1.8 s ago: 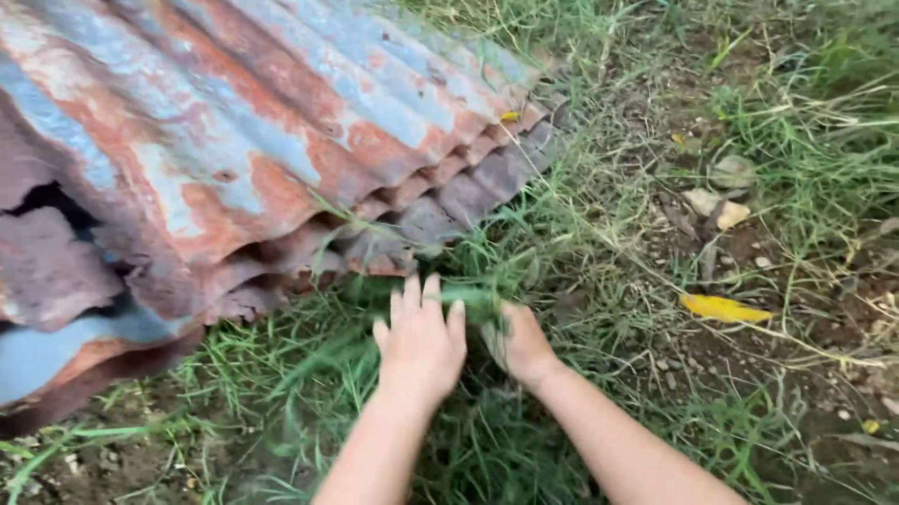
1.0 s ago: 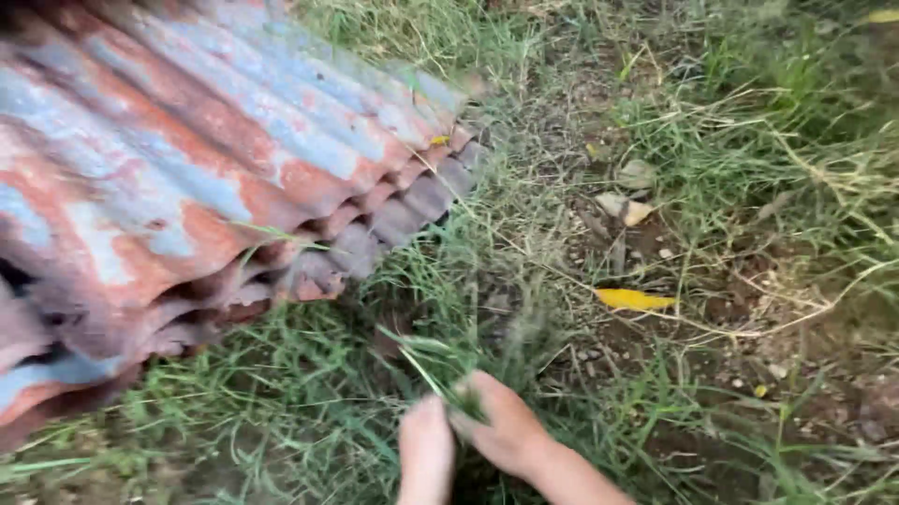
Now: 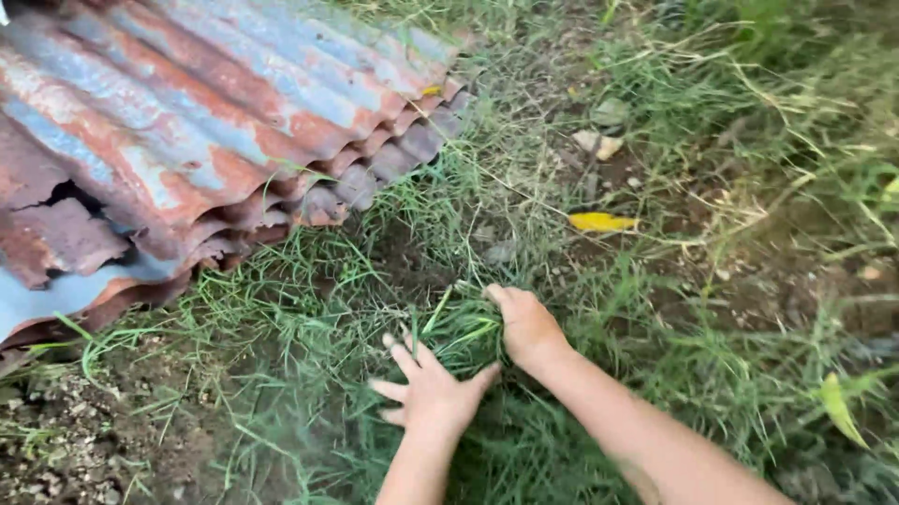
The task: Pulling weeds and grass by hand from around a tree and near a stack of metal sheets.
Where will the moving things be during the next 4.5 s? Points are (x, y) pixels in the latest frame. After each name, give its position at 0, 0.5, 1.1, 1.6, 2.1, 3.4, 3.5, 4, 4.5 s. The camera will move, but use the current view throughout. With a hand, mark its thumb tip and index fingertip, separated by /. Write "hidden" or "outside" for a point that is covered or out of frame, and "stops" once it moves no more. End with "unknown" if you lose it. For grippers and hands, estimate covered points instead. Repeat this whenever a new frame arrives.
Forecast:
bundle of green grass: (464, 334) (483, 347) (557, 343) (561, 366) (617, 381) (528, 384) (523, 399) outside outside
left hand: (498, 371)/(403, 336) (457, 295)/(502, 316) (507, 331)/(517, 333) (521, 344)/(525, 342) (579, 360)/(570, 352) (518, 397)/(513, 380) (513, 401)/(513, 391) outside outside
right hand: (497, 300)/(488, 300) (495, 355)/(496, 356) (572, 357)/(564, 353) (566, 394)/(567, 384) (637, 314)/(614, 338) (548, 322)/(538, 340) (550, 331)/(539, 352) (589, 460)/(566, 492) unknown

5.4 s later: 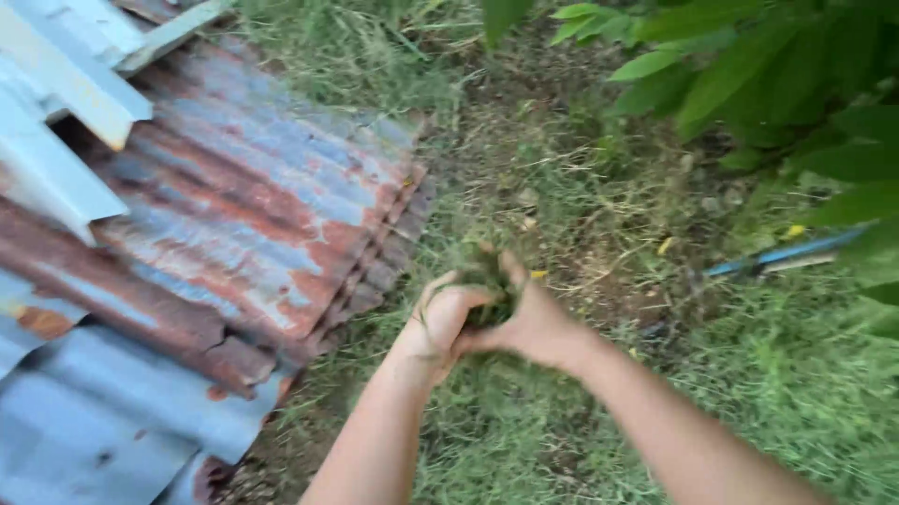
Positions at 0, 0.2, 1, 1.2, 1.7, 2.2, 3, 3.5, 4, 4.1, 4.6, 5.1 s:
bundle of green grass: (485, 288) (597, 211) hidden hidden hidden hidden hidden hidden hidden hidden hidden hidden
small tuft of thin grass: hidden hidden hidden hidden (453, 328) (465, 335) (461, 355) hidden hidden hidden hidden hidden
left hand: (489, 293)/(496, 268) (576, 252)/(563, 205) (469, 271)/(471, 261) (412, 300)/(413, 297) (420, 320)/(403, 313) (465, 308)/(462, 324) (455, 336)/(457, 350) (569, 240)/(517, 242) (576, 189)/(529, 191) (590, 241)/(553, 229) unknown
right hand: (462, 343)/(487, 242) (594, 231)/(598, 190) (660, 248)/(676, 211) (569, 307)/(572, 271) (475, 312)/(495, 313) (461, 334)/(461, 345) (450, 369)/(457, 364) (576, 286)/(608, 269) (678, 239)/(676, 249) (669, 231)/(648, 245) unknown

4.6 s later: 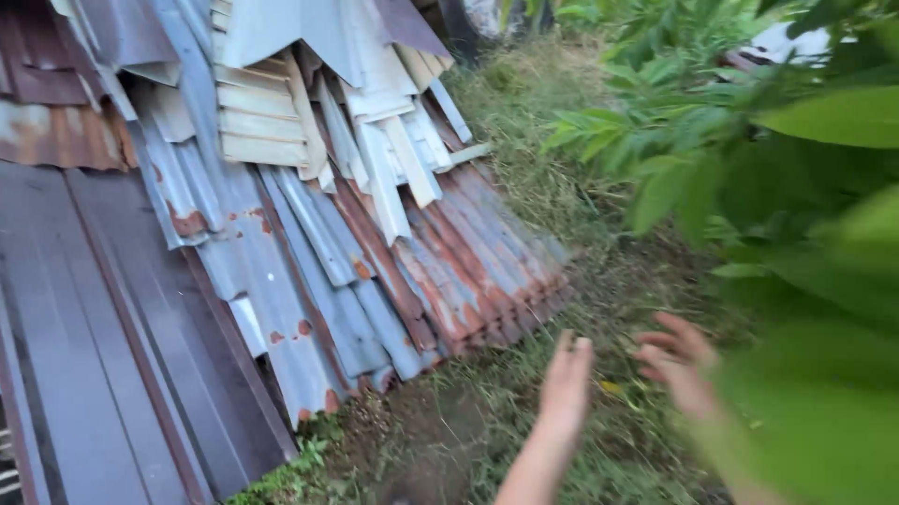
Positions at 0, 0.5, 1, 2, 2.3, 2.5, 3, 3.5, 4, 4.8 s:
clump of small leafy weeds: hidden hidden hidden (289, 471) (289, 471) (289, 471) (279, 483) outside (260, 499) (331, 472)
left hand: (583, 339)/(566, 330) (446, 484)/(428, 426) (215, 504)/(204, 459) outside outside outside outside outside outside outside
right hand: (649, 349)/(662, 315) (532, 401)/(523, 362) (352, 363)/(338, 345) outside outside/(281, 490) outside/(268, 500) outside outside outside outside

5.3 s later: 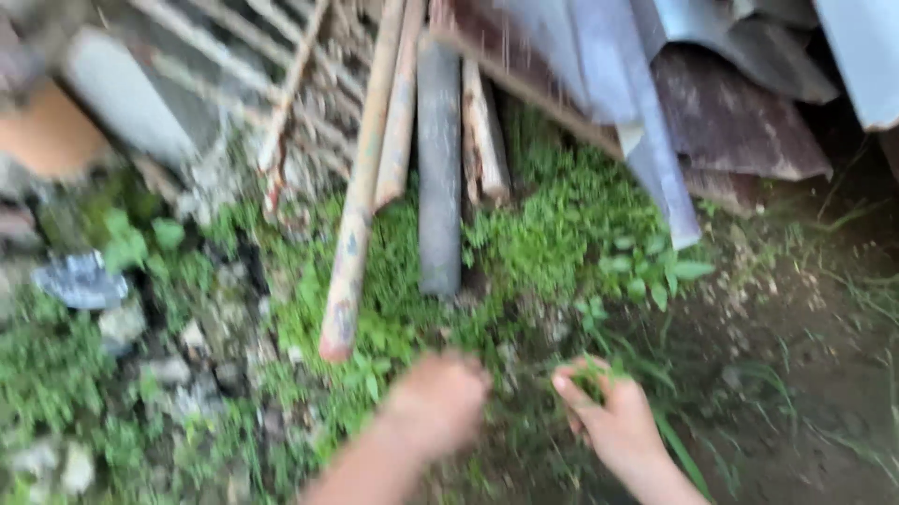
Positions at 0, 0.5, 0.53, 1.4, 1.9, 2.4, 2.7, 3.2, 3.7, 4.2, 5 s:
clump of small leafy weeds: (590, 376) (582, 391) (587, 387) (707, 370) hidden hidden hidden hidden hidden hidden hidden
long-bladed grass weed: (653, 400) (653, 400) (653, 400) (638, 354) (591, 354) (614, 371) (615, 399) (553, 316) (594, 289) (570, 342) (695, 313)
left hand: (472, 400)/(468, 384) (486, 372)/(479, 354) (485, 376)/(478, 357) (597, 368)/(591, 357) (579, 374)/(574, 367) (600, 397)/(594, 404) (594, 401)/(590, 397) (561, 388)/(557, 391) (561, 399)/(551, 409) (542, 362)/(534, 354) (679, 377)/(668, 385)
right hand: (562, 385)/(560, 387) (557, 385)/(557, 389) (561, 383)/(561, 386) (687, 354)/(687, 351) (573, 360)/(559, 328) (573, 396)/(576, 393) (635, 410)/(640, 395) (579, 331)/(583, 322) (651, 326)/(640, 320) (587, 385)/(594, 355) (723, 337)/(732, 341)

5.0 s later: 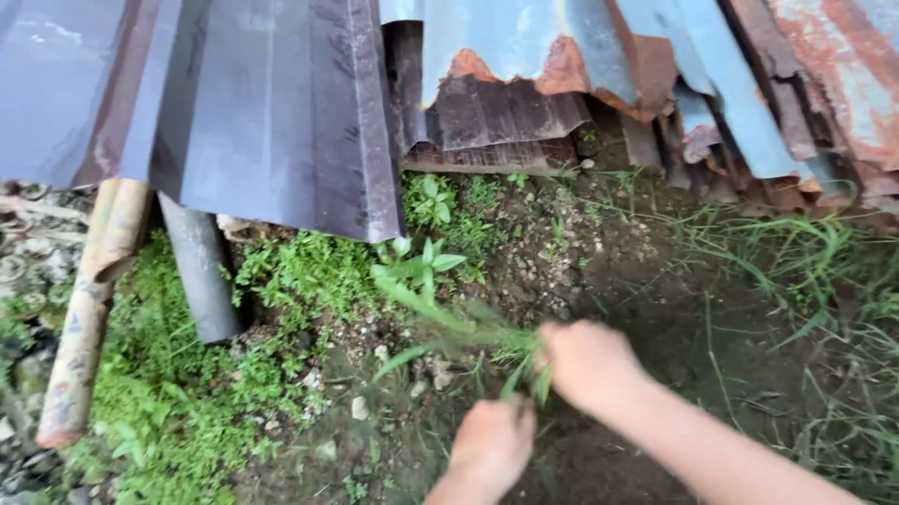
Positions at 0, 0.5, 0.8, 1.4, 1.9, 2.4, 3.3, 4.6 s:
long-bladed grass weed: (506, 341) (613, 269) (687, 204) (543, 341) hidden hidden hidden hidden
tangle of wiry grass stems: hidden (530, 358) (530, 358) (530, 358) (518, 394) (536, 384) (563, 371) (466, 310)
left hand: (518, 411)/(516, 421) (476, 384)/(447, 382) (467, 386)/(460, 384) (460, 430)/(463, 431) (465, 429)/(462, 438) (541, 411)/(564, 421) (550, 340)/(548, 354) (401, 384)/(395, 371)
right hand: (542, 355)/(554, 355) (630, 295)/(641, 288) (674, 231)/(677, 224) outside outside (546, 400)/(557, 392) (594, 396)/(584, 426) (526, 315)/(523, 313)

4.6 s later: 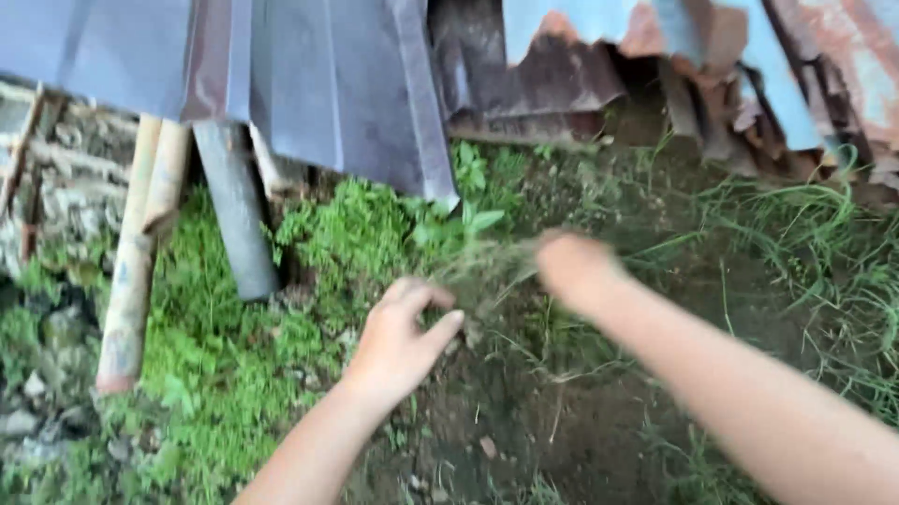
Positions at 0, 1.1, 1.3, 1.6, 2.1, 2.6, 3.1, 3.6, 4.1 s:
tangle of wiry grass stems: (499, 267) (570, 297) stops
small green weed sprig: hidden hidden hidden hidden (343, 372) (383, 352) hidden hidden hidden
small green weed sprig: hidden hidden hidden hidden hidden hidden (311, 379) (393, 329) hidden
left hand: (449, 321)/(441, 310) (351, 422)/(344, 398) (349, 430)/(340, 405) (324, 458)/(334, 445) (301, 428)/(305, 411) (283, 435)/(290, 424) (282, 432)/(282, 424) (281, 437)/(284, 430) (286, 438)/(290, 434)
right hand: (557, 273)/(553, 271) (513, 364)/(514, 303) (486, 411)/(476, 373) (468, 437)/(454, 412) (349, 394)/(346, 354) (379, 355)/(382, 346) (311, 399)/(314, 361) (389, 331)/(400, 327) (334, 414)/(362, 377)

